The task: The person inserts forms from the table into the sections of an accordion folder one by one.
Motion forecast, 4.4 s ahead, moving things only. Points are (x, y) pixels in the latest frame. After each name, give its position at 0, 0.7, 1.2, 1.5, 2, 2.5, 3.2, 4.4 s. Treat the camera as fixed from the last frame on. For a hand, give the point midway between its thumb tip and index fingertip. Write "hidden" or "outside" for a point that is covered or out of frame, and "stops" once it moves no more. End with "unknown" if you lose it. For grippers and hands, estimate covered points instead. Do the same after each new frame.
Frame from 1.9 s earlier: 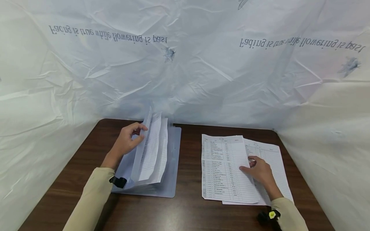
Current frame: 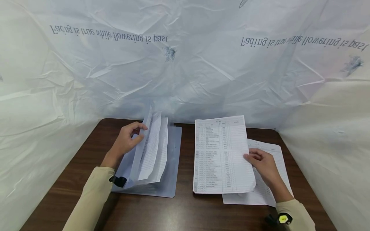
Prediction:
white printed form with curled corner: (223, 155) (211, 152) (203, 150) (199, 149) (192, 149) (186, 148) (181, 149) (174, 151)
right hand: (248, 154) (237, 152) (228, 150) (224, 150) (217, 149) (210, 149) (203, 150) (189, 152)

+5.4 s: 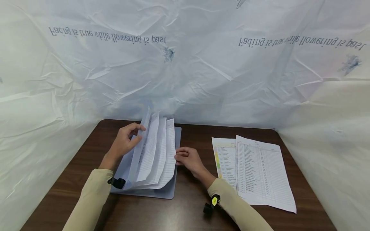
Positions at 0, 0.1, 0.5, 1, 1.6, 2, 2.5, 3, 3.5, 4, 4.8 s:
right hand: (175, 155) (174, 155) (170, 156) (174, 154) (207, 148) (233, 149) (258, 157) (280, 166) (287, 172) stops

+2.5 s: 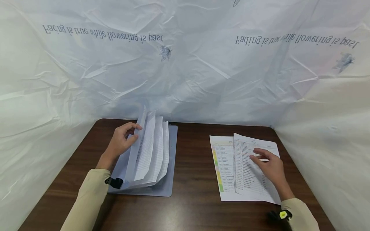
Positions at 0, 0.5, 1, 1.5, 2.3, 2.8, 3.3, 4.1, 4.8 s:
white printed form: (260, 167) (260, 167) (260, 168) (260, 168) (259, 168) (258, 165) (251, 157) (234, 152) (217, 150)
right hand: (256, 154) (277, 163) (284, 169) (285, 171) (285, 170) (284, 167) (276, 161) (257, 155) (239, 152)

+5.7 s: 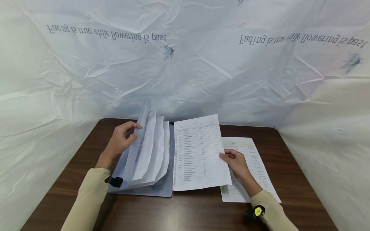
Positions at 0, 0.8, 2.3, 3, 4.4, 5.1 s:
white printed form: (200, 154) (192, 153) (181, 151) (179, 153) (171, 156) (168, 157)
right hand: (222, 154) (213, 153) (202, 154) (195, 155) (176, 157) (171, 158)

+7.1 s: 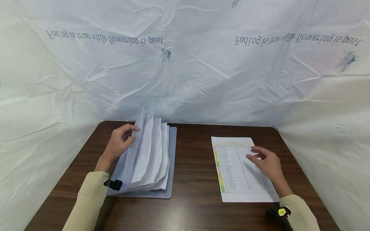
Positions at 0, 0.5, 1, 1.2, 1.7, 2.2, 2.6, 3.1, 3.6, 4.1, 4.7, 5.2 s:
form with yellow and green highlights: (242, 167) (242, 167) (242, 167) (240, 168) (239, 169) (236, 164) (231, 159) (228, 154) (217, 153) (205, 154) (195, 158) (189, 159)
right hand: (252, 153) (261, 162) (262, 165) (263, 165) (263, 166) (258, 163) (254, 158) (251, 153) (239, 152) (228, 154) (218, 156) (212, 157)

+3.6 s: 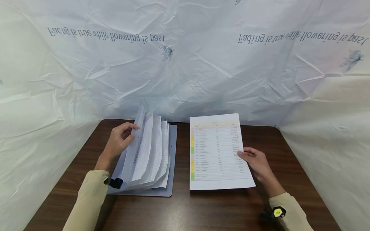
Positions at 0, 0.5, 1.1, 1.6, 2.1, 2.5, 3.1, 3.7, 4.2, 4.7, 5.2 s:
form with yellow and green highlights: (219, 153) (206, 153) (196, 158) (190, 158) (186, 157) (183, 156) (180, 156) (179, 154) (176, 154) (175, 155) (173, 156)
right hand: (241, 151) (230, 153) (219, 156) (213, 156) (207, 156) (202, 155) (194, 154) (193, 154) (187, 156) (185, 156) (177, 155)

